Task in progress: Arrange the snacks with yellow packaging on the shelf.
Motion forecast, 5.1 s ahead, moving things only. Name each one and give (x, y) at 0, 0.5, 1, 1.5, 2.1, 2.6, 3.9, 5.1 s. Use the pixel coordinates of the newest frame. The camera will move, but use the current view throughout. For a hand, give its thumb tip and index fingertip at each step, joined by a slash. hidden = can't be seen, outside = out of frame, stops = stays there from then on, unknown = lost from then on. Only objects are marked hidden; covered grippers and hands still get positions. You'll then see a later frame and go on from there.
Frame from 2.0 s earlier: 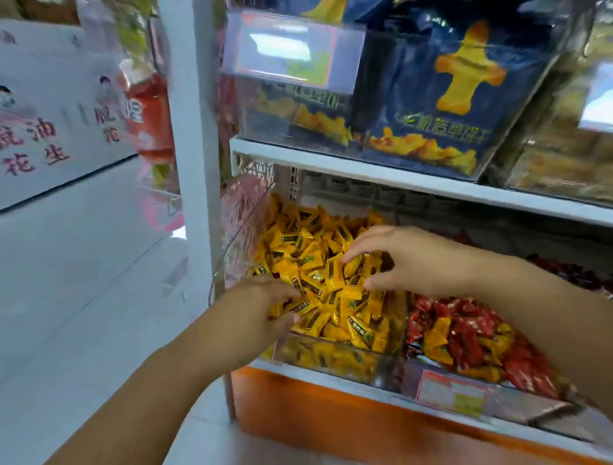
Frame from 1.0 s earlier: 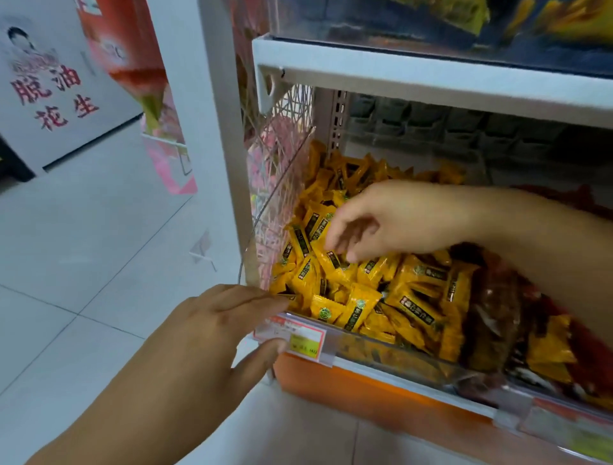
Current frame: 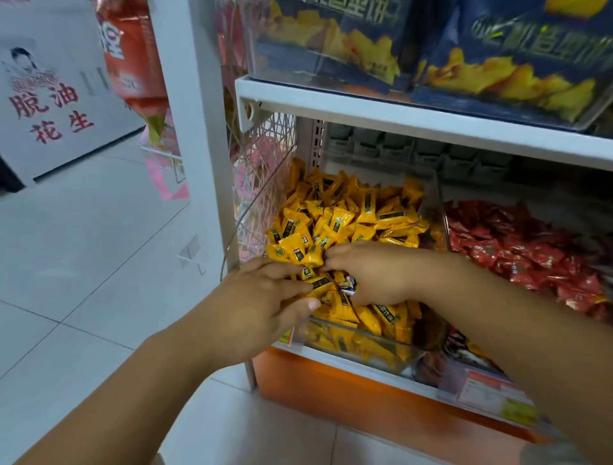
purple and white wrapped candy: (347, 283) (357, 269) (340, 265) (551, 255) outside hidden hidden hidden
left hand: (315, 300)/(319, 284) (307, 303)/(313, 279) (346, 279)/(334, 288) (416, 280)/(420, 258) (460, 269)/(466, 243) (330, 320)/(334, 299) (370, 296)/(371, 275) (405, 269)/(412, 250)
right hand: (352, 293)/(320, 267) (354, 270)/(355, 267) (339, 272)/(335, 258) (516, 251)/(513, 238) outside (409, 342)/(351, 275) (407, 288)/(383, 276) (517, 236)/(506, 207)

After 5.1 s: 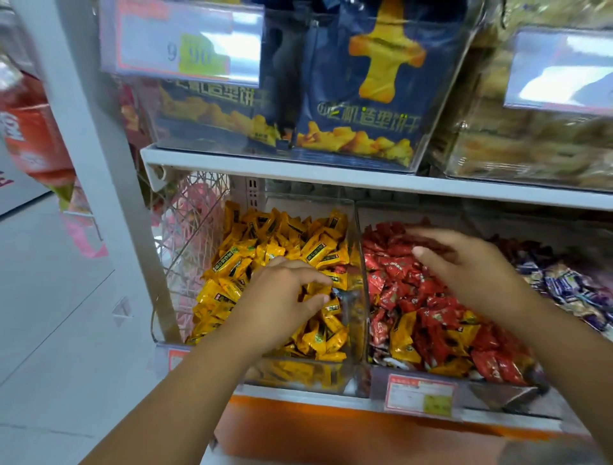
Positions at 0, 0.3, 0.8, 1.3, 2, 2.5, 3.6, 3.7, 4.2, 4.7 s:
purple and white wrapped candy: hidden hidden hidden (332, 292) (322, 267) (445, 279) hidden hidden hidden hidden
left hand: (330, 292)/(334, 274) (340, 300)/(348, 279) (347, 305)/(350, 287) (327, 291)/(345, 277) (327, 274)/(331, 270) (456, 288)/(451, 279) (347, 312)/(346, 290) (346, 299)/(345, 291) (345, 266)/(345, 246) (340, 260)/(338, 251)
right hand: (412, 250)/(401, 227) (374, 292)/(348, 270) (381, 288)/(354, 272) (391, 306)/(366, 269) (406, 304)/(387, 276) (428, 308)/(445, 255) (397, 312)/(383, 294) (400, 311)/(385, 295) (401, 311)/(384, 298) (403, 318)/(386, 304)

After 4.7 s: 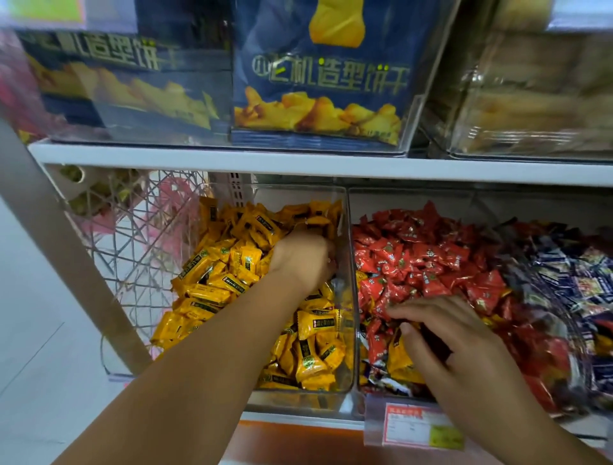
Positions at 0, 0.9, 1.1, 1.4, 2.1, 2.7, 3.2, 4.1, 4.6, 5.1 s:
purple and white wrapped candy: hidden hidden hidden hidden hidden hidden hidden hidden (318, 275) (301, 242)
left hand: (333, 257)/(331, 246) (344, 236)/(346, 234) (327, 259)/(339, 255) (320, 255)/(341, 251) (360, 206)/(365, 189) (320, 289)/(317, 270) (339, 292)/(339, 244) (339, 266)/(334, 257) (357, 219)/(360, 182) (312, 247)/(312, 241)
right hand: (402, 331)/(382, 314) (404, 335)/(384, 317) (396, 331)/(379, 317) (400, 339)/(381, 320) (397, 335)/(382, 317) (399, 338)/(382, 321) (397, 337)/(381, 321) (399, 341)/(379, 325) stops

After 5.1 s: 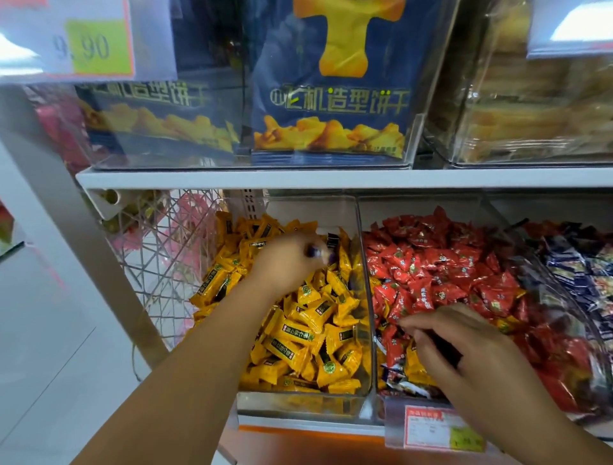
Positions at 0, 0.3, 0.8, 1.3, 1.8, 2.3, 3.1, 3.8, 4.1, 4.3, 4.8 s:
purple and white wrapped candy: (314, 251) (324, 238) (333, 245) (342, 255) outside outside hidden hidden hidden hidden hidden
purple and white wrapped candy: hidden hidden hidden hidden hidden (528, 327) outside hidden hidden hidden hidden
left hand: (325, 255)/(325, 249) (331, 240)/(327, 230) (332, 248)/(330, 237) (328, 258)/(327, 248) (517, 314)/(535, 294) (436, 279)/(454, 253) (392, 342)/(382, 272) (352, 314)/(357, 277) (329, 311)/(327, 284) (309, 293)/(311, 272) (351, 330)/(355, 309)
right hand: (411, 346)/(392, 328) (411, 339)/(394, 327) (414, 345)/(395, 326) (408, 332)/(403, 318) (532, 301)/(525, 264) (609, 273)/(608, 239) (605, 278)/(607, 243) (354, 344)/(349, 295) (355, 352)/(350, 298) (354, 355)/(348, 299) (357, 353)/(355, 298)

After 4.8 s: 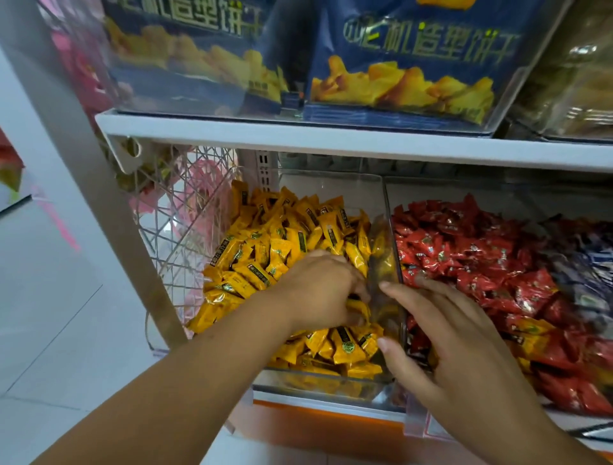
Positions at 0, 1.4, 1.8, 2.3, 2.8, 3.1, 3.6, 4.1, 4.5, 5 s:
purple and white wrapped candy: hidden (364, 243) (361, 258) (360, 261) (391, 255) (468, 293) outside hidden hidden hidden
left hand: (369, 315)/(373, 293) (358, 257)/(369, 251) (371, 263)/(370, 242) (372, 268)/(368, 254) (407, 261)/(416, 264) (455, 304)/(472, 272) (376, 273)/(383, 240) (375, 304)/(375, 278) (365, 287)/(356, 266) (375, 305)/(360, 277)
right hand: (385, 339)/(383, 282) (385, 343)/(381, 282) (385, 343)/(380, 283) (384, 345)/(379, 286) (467, 279)/(454, 239) (458, 293)/(458, 247) outside (435, 328)/(415, 295) (443, 330)/(419, 308) (438, 331)/(419, 312)

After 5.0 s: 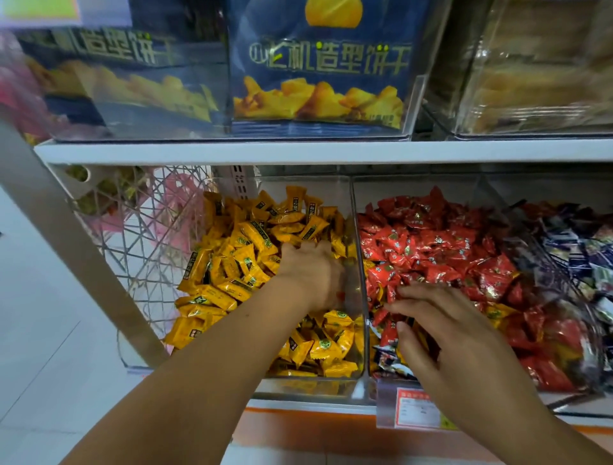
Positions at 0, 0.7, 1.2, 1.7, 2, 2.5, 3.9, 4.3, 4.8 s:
red wrapped candy: (339, 295) (347, 244) hidden hidden hidden hidden hidden hidden hidden
left hand: (351, 303)/(337, 277) (337, 229)/(330, 250) (312, 247)/(305, 257) (180, 380)/(202, 358) (136, 417)/(173, 377) (128, 434)/(159, 371) outside/(161, 358) (101, 449)/(162, 350) (116, 441)/(162, 350)
right hand: (402, 324)/(386, 307) (407, 325)/(388, 306) (416, 313)/(395, 301) (193, 350)/(171, 335) (262, 308)/(240, 297) (216, 342)/(192, 345) (244, 305)/(233, 301) (210, 341)/(180, 358) (208, 348)/(195, 357)

